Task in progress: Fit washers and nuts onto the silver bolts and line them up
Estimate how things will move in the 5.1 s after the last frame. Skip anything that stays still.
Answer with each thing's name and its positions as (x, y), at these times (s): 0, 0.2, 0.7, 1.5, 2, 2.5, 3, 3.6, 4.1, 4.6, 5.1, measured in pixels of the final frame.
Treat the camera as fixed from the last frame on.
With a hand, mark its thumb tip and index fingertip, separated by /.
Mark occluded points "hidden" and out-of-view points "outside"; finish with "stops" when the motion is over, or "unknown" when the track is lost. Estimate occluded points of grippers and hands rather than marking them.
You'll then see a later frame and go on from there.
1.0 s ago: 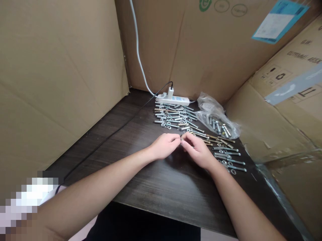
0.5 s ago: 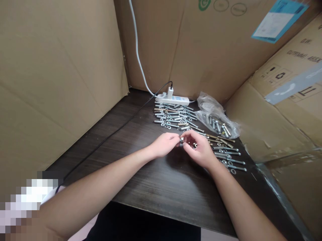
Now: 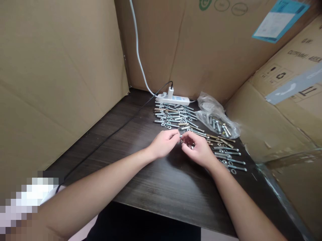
right hand: (185, 146)/(182, 142) (182, 146)/(181, 142) (182, 140)/(181, 138) (185, 137)/(184, 136) (184, 139)/(180, 135) (183, 138)/(184, 142) (183, 140)/(185, 147) (183, 140)/(187, 148) (182, 142)/(182, 144) (182, 141)/(186, 148) (183, 140)/(186, 147)

